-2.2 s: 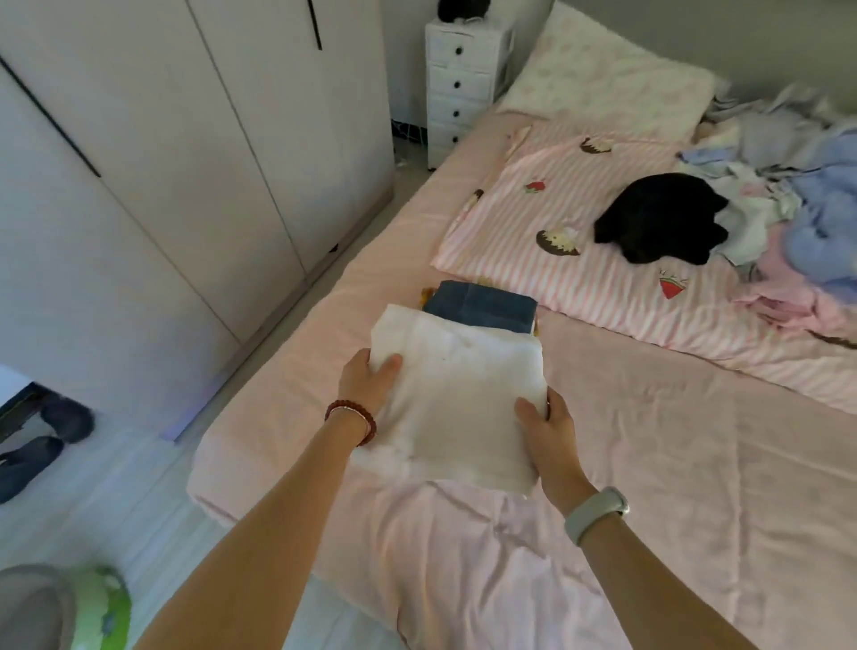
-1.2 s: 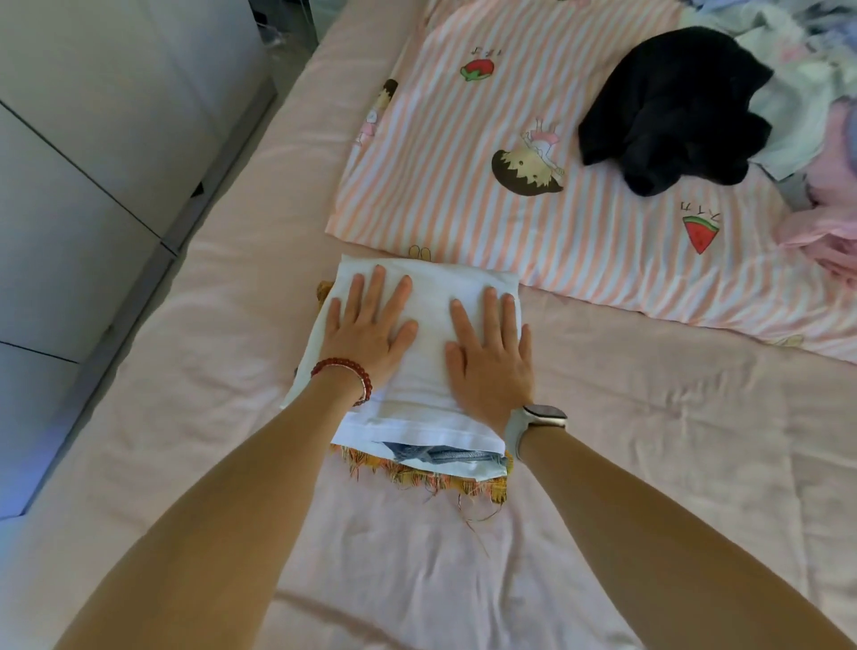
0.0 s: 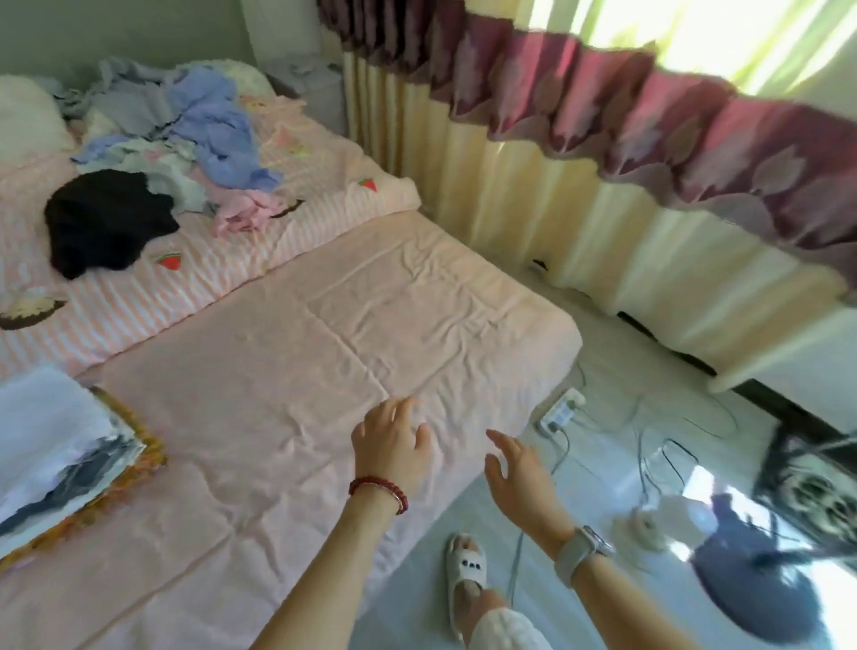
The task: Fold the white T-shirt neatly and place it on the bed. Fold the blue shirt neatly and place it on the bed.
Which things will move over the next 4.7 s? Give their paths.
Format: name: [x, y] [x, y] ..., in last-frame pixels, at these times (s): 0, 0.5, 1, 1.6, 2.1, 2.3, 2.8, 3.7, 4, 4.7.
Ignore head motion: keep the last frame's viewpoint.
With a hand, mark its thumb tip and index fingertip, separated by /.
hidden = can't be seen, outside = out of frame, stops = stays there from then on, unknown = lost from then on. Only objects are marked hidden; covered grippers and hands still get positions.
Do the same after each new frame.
blue button-up shirt: [217, 127] [217, 127] [217, 127] [217, 127] [217, 127] [217, 127] [217, 127] [217, 127] [220, 124] [242, 85]
left hand: [418, 417]/[412, 392] [632, 346]/[628, 333] [639, 261]/[639, 256] [618, 186]/[609, 185] [523, 131]/[512, 131] [471, 107]/[462, 109] [371, 77]/[360, 81] [224, 123]/[199, 123] [228, 125]/[236, 124] [269, 76]/[241, 68]
right hand: [487, 450]/[486, 423] [702, 373]/[697, 360] [707, 285]/[698, 282] [668, 197]/[658, 199] [553, 126]/[545, 133] [502, 102]/[495, 110] [396, 69]/[391, 78] [252, 84]/[242, 89] [216, 98]/[197, 88] [253, 60]/[247, 58]

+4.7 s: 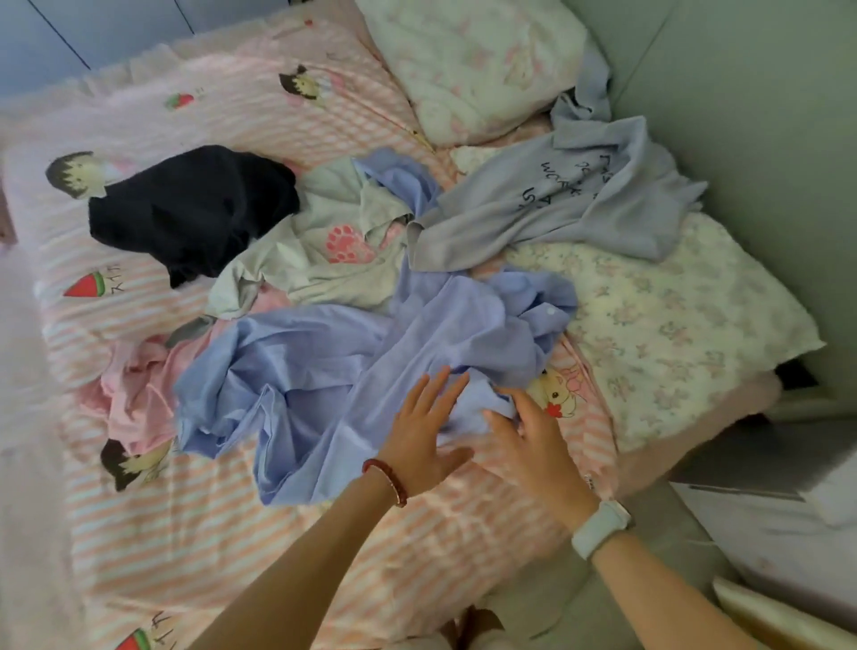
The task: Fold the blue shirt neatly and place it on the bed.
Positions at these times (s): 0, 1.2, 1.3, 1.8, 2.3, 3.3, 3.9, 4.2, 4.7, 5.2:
blue button-up shirt: [375, 375] hidden hidden hidden hidden hidden hidden outside [263, 395] [251, 418]

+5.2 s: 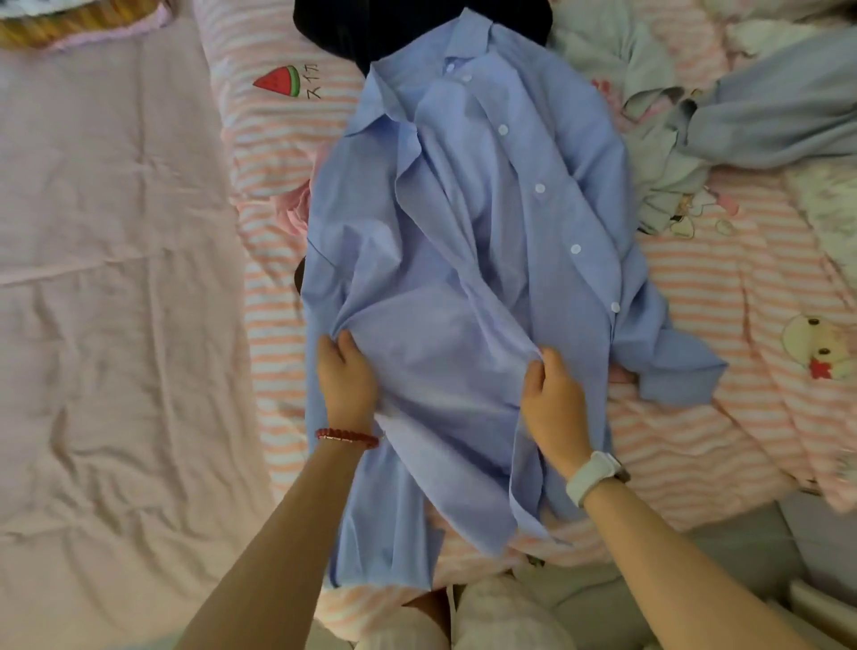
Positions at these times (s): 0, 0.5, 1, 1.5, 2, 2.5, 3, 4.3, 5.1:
blue button-up shirt: [475, 281] [458, 299] [449, 304] [463, 310] [469, 335] [472, 338] [476, 328] [480, 354] [476, 356]
left hand: [340, 331]/[353, 351] [330, 393]/[313, 399] [274, 372]/[284, 398] [363, 455]/[353, 433] [347, 540]/[325, 555] [439, 597]/[410, 524] [362, 467]/[336, 440] [406, 522]/[361, 490] [426, 606]/[434, 599]
right hand: [536, 361]/[530, 379] [424, 439]/[442, 428] [534, 338]/[535, 369] [456, 485]/[459, 419] [527, 527]/[501, 518] [491, 478]/[497, 476] [517, 390]/[505, 381] [522, 489]/[523, 486] [569, 486]/[554, 503]

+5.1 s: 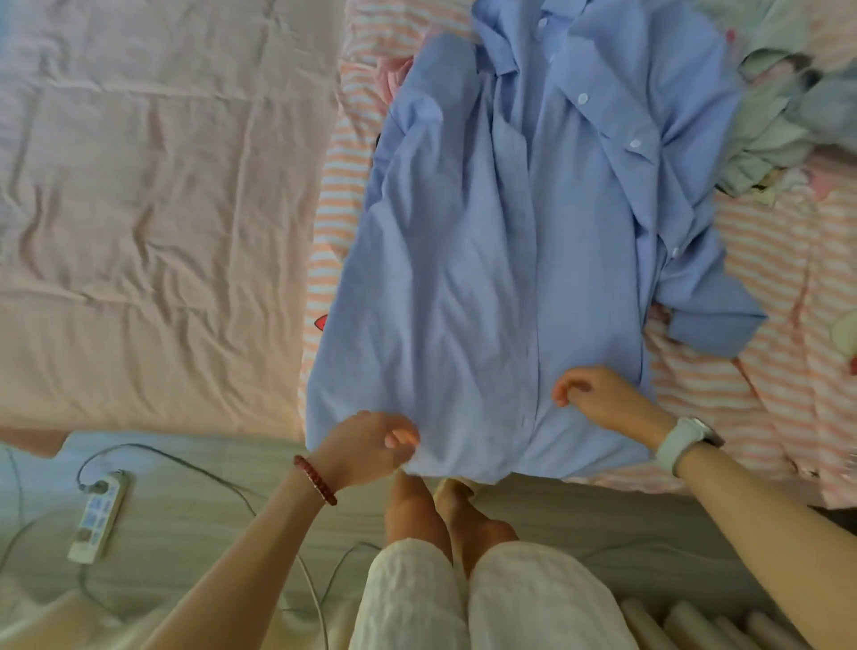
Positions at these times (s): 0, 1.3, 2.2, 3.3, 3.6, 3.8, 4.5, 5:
blue button-up shirt: [522, 241] [531, 166] [510, 183] [544, 174] [524, 211] [513, 225] [538, 249] [555, 254]
left hand: [412, 440]/[419, 442] [437, 32]/[433, 56] [524, 119]/[528, 101] [600, 109]/[614, 118] [553, 180]/[559, 180] [541, 242]/[532, 240] [554, 348]/[550, 359] [520, 360]/[521, 374]
right hand: [571, 394]/[552, 402] [494, 55]/[512, 55] [624, 146]/[648, 114] [714, 177]/[741, 173] [621, 304]/[625, 277] [637, 376]/[643, 332] [669, 460]/[653, 475] [739, 433]/[727, 440]

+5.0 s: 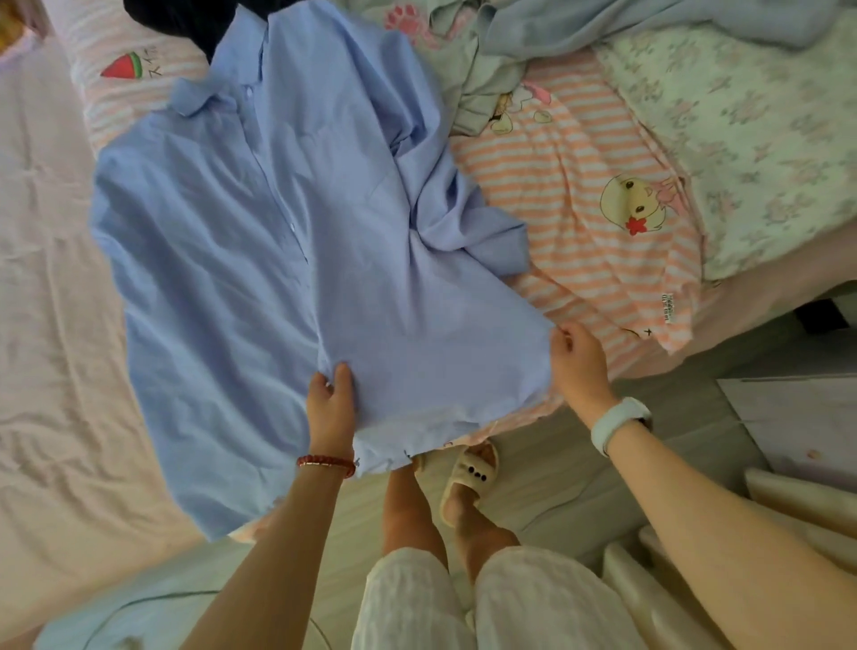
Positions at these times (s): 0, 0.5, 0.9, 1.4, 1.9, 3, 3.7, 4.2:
blue button-up shirt: [315, 261] [320, 267] [317, 268] [316, 262] [304, 240] [302, 168] [368, 89] [379, 84]
left hand: [342, 363]/[348, 375] [355, 391]/[353, 399] [369, 391]/[342, 375] [312, 254]/[316, 254] [244, 93]/[246, 90] [446, 84]/[440, 38] [485, 23]/[482, 33] [531, 52]/[532, 20]
right hand: [555, 331]/[549, 342] [609, 349]/[597, 364] [528, 357]/[522, 328] [389, 256]/[366, 224] [390, 226]/[379, 192] [636, 43]/[643, 73] [729, 77]/[728, 85] [786, 26]/[820, 43]

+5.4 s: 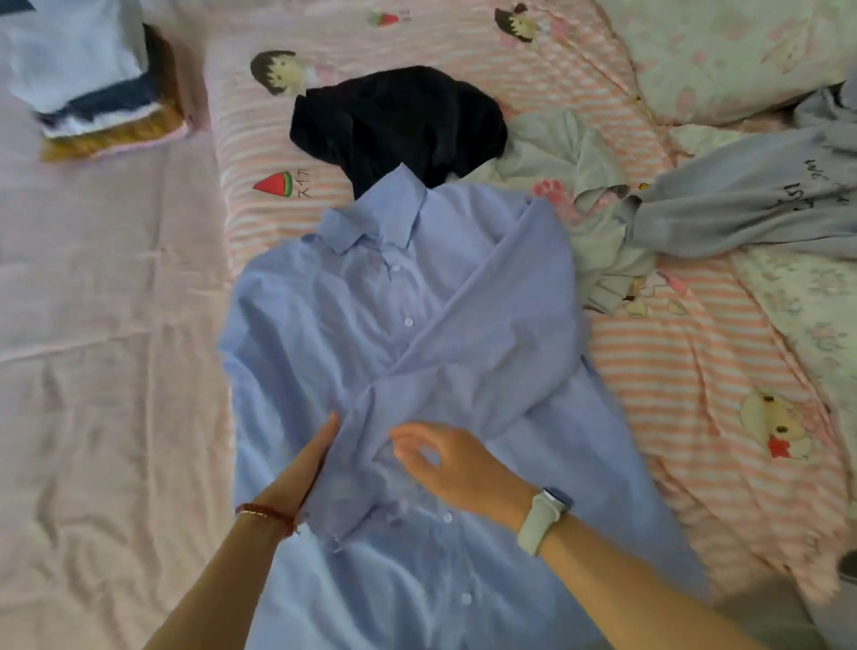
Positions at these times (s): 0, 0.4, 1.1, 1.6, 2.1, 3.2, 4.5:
blue button-up shirt: [428, 422] [422, 422] [404, 417] [374, 414] [399, 403] [400, 402] [385, 417]
left hand: [346, 408]/[385, 424] [282, 451]/[286, 436] [228, 425]/[222, 446] [136, 430]/[147, 414] [234, 509]/[238, 518] [201, 483]/[177, 491] [141, 421]/[145, 415]
right hand: [397, 449]/[387, 431] [387, 486]/[375, 453] [291, 469]/[295, 419] [298, 438]/[299, 419] [306, 449]/[303, 429] [267, 481]/[258, 440] [284, 509]/[286, 518]

